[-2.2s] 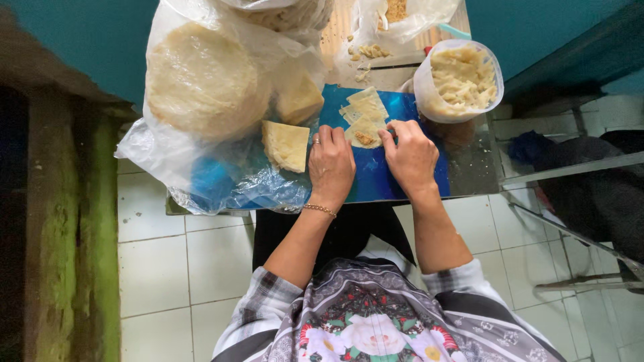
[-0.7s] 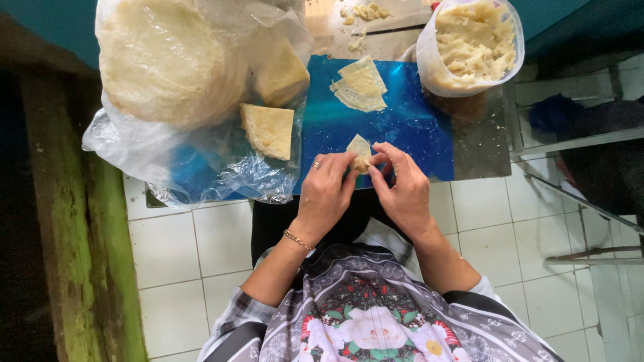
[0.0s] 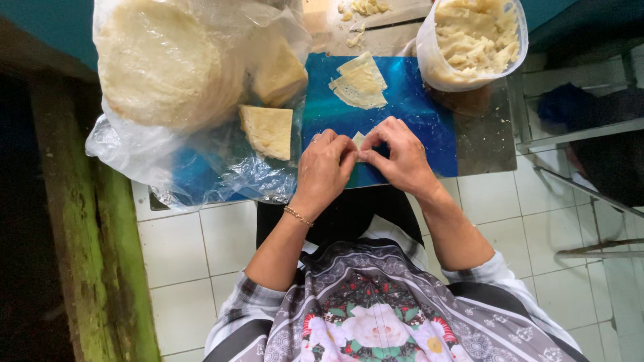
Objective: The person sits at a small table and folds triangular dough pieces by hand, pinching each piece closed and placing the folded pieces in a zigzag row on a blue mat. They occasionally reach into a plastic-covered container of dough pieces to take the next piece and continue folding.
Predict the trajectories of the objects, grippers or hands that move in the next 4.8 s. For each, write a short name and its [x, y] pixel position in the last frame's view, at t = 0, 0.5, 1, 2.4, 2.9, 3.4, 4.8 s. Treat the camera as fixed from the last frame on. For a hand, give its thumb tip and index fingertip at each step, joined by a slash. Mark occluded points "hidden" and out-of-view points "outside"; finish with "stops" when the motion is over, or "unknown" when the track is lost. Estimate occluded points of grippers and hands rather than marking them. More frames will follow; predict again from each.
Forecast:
triangular dough wrapper: [362, 73] [362, 73] [362, 73] [362, 73] [357, 72] [367, 129] [366, 144]
triangular dough wrapper: [355, 95] [355, 95] [355, 95] [355, 95] [338, 89] [354, 147] [365, 160]
left hand: [354, 152]/[350, 151] [363, 166]/[361, 163] [364, 153]/[362, 151] [328, 145]/[332, 134] [323, 146]/[327, 134] [329, 152]/[333, 141] [342, 163]/[343, 152]

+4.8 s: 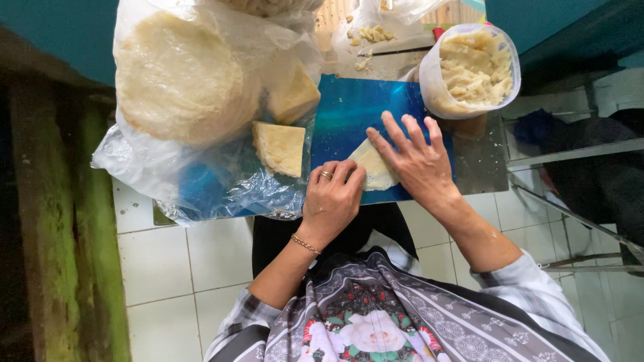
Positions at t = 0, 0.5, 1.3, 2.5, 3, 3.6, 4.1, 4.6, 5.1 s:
small plastic spoon: hidden hidden hidden [402, 177] [429, 101] outside hidden hidden hidden
left hand: [358, 183]/[361, 172] [355, 186]/[358, 173] [347, 186]/[348, 176] [376, 194]/[387, 181] [364, 191]/[369, 174] [338, 184]/[335, 167] [371, 185]/[365, 184] [391, 193]/[391, 182] [381, 191]/[384, 182]
right hand: [393, 151]/[372, 130] outside outside [427, 191]/[421, 177] [461, 113]/[455, 103] [404, 21]/[411, 4] [404, 189]/[409, 184] [414, 184]/[421, 182] [394, 198]/[403, 176]

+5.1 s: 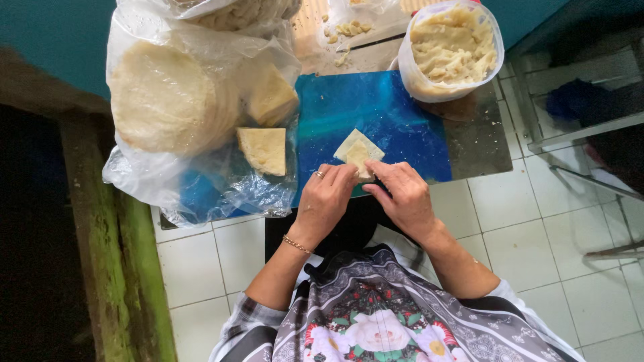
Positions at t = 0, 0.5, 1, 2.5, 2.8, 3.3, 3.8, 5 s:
triangular dough wrapper: [359, 161] [357, 154] [363, 170] [368, 176] [367, 181] [368, 181] [368, 182] [269, 95]
left hand: [353, 181]/[353, 171] [338, 153]/[339, 148] [340, 153]/[337, 149] [366, 189]/[360, 189] [364, 199]/[366, 192] [361, 193]/[359, 183] [357, 186]/[358, 178] [215, 123]/[208, 124]
right hand: [366, 186]/[370, 164] [362, 160]/[365, 159] [369, 179]/[371, 178] [372, 193]/[375, 187] [371, 191]/[375, 186] [372, 185]/[375, 180] [371, 182]/[370, 171] outside

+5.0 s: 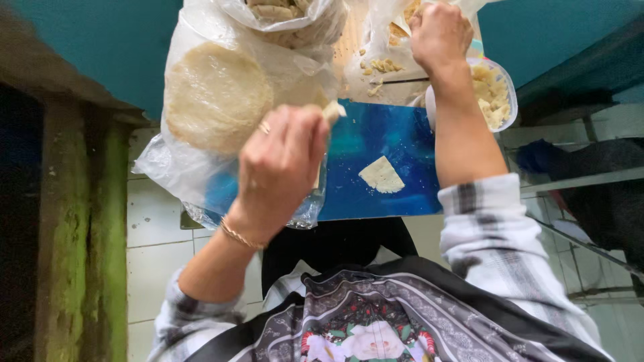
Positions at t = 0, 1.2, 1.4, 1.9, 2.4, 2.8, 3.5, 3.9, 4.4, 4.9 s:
small plastic spoon: [401, 30] [431, 12] [437, 8] [424, 178] [420, 183] [444, 52] hidden hidden hidden hidden
right hand: [417, 21]/[419, 21] [419, 5]/[421, 8] [445, 9]/[440, 18] [436, 177]/[436, 176] [423, 187]/[428, 180] [460, 76]/[461, 76] [403, 180]/[412, 174] [405, 186]/[414, 180] [393, 191]/[398, 176] [393, 198]/[394, 194]

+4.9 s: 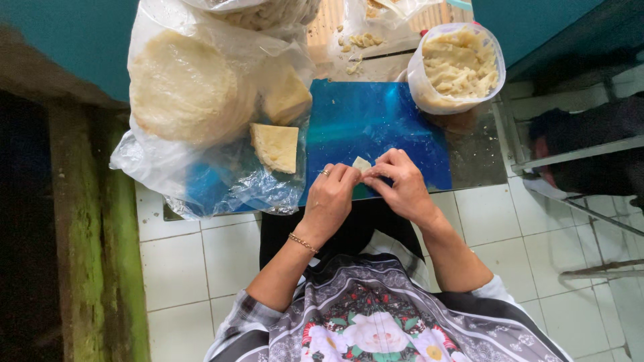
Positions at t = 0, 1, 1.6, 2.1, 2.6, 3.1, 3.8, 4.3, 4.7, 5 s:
triangular dough wrapper: [361, 167] [358, 165] [360, 162] [364, 165] [364, 164] [361, 164] [354, 134] hidden hidden hidden
left hand: [352, 179]/[355, 177] [359, 179]/[357, 177] [358, 173]/[357, 170] [356, 171]/[353, 170] [354, 171]/[352, 170] [352, 169]/[353, 167] [326, 190]/[330, 175] [235, 190]/[233, 177] [234, 184]/[233, 172] [238, 194]/[236, 182]
right hand: [367, 179]/[368, 174] [364, 171]/[368, 168] [368, 166]/[366, 159] [446, 107]/[451, 100] [386, 162]/[364, 151] [367, 172]/[367, 164] [350, 137]/[343, 115] unknown

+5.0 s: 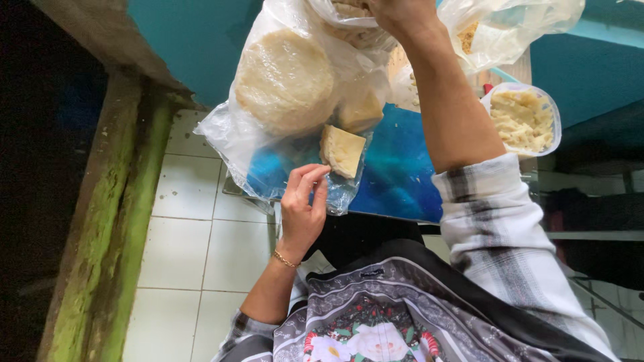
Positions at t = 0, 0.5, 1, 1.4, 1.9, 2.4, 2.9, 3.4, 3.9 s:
small bunch of dough wrappers: hidden hidden [351, 147] [395, 149] [414, 168] [415, 181] [412, 195] [406, 182] [409, 175]
triangular dough wrapper: hidden hidden hidden hidden hidden hidden [426, 104] [423, 121] [423, 121]
left hand: [322, 179]/[325, 168] [304, 165]/[308, 153] [332, 173]/[339, 156] [368, 175]/[369, 161] [409, 182]/[410, 169] [410, 181]/[407, 176] [410, 195]/[405, 188] [406, 183]/[403, 177] [404, 185]/[403, 173]

